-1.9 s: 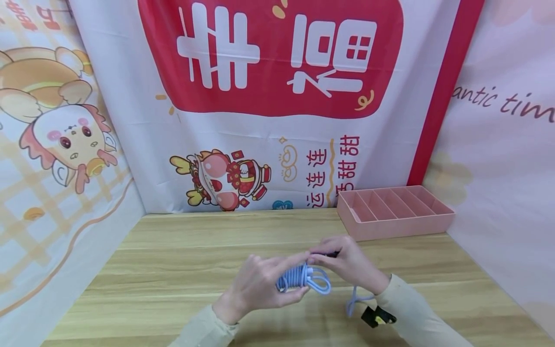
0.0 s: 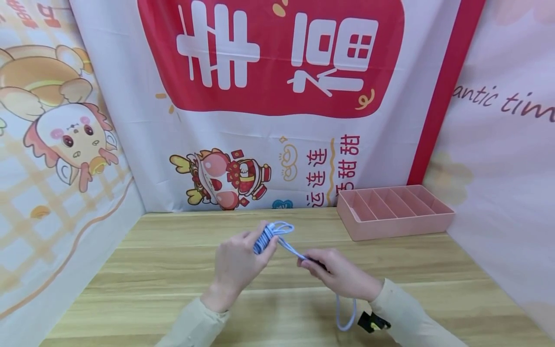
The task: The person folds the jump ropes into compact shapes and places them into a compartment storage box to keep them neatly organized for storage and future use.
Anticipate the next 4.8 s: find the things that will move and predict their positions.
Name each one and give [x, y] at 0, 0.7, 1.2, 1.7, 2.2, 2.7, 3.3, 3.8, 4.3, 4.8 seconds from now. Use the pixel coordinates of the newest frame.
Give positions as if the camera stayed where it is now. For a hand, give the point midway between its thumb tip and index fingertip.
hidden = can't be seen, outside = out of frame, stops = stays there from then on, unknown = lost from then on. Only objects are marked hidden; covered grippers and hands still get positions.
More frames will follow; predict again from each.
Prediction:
blue jump rope: [265, 239] [277, 258] [286, 270] [292, 280] [292, 284] [291, 281] [282, 262] [284, 262] [275, 253] [279, 259]
left hand: [272, 234] [283, 255] [293, 270] [300, 277] [300, 282] [302, 277] [291, 256] [292, 252] [281, 244] [284, 250]

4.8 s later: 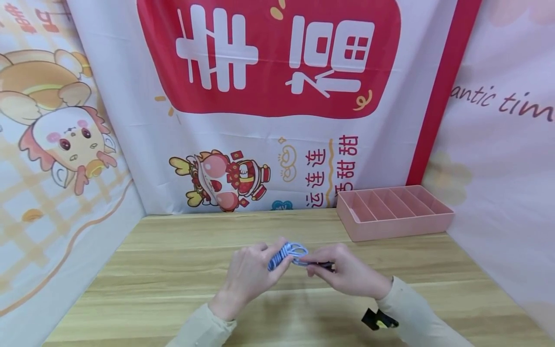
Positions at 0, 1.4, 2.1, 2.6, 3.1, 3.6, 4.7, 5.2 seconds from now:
blue jump rope: [280, 257] [269, 245] [267, 244] [273, 250] [278, 254] [284, 259] [276, 252] [256, 233]
left hand: [285, 249] [274, 238] [273, 236] [280, 240] [285, 246] [288, 254] [279, 249] [262, 228]
right hand: [299, 266] [316, 228] [309, 231] [307, 242] [302, 245] [301, 243] [314, 237] [321, 231]

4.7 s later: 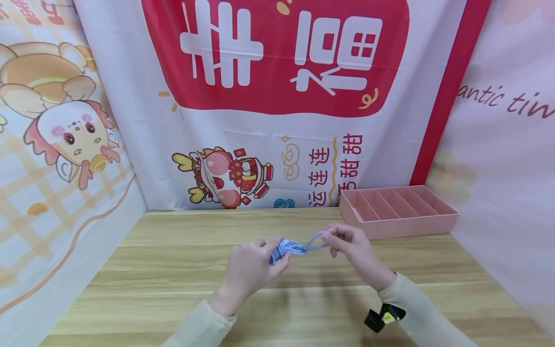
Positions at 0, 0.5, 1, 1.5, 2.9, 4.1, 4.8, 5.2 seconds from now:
blue jump rope: [280, 251] [260, 231] [268, 232] [266, 238] [270, 238] [279, 238] [288, 244] [291, 244]
left hand: [283, 247] [266, 227] [269, 225] [266, 230] [269, 231] [277, 224] [287, 230] [290, 231]
right hand: [318, 237] [325, 230] [331, 230] [328, 233] [331, 245] [325, 245] [312, 249] [305, 250]

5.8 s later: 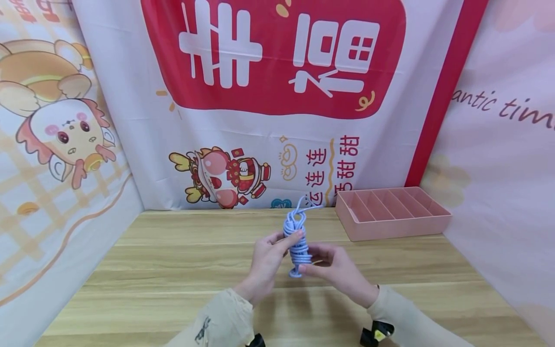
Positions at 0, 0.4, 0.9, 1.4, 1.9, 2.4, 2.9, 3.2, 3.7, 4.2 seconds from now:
blue jump rope: [297, 245] [300, 246] [302, 247] [311, 251] [343, 232] [368, 215] [366, 213] [361, 210] [361, 203] [360, 203]
left hand: [295, 231] [297, 232] [298, 231] [308, 238] [300, 236] [290, 240] [288, 240] [285, 241] stops
right hand: [294, 256] [298, 252] [299, 251] [308, 254] [340, 237] [366, 217] [361, 213] [357, 209] [360, 196] [361, 197]

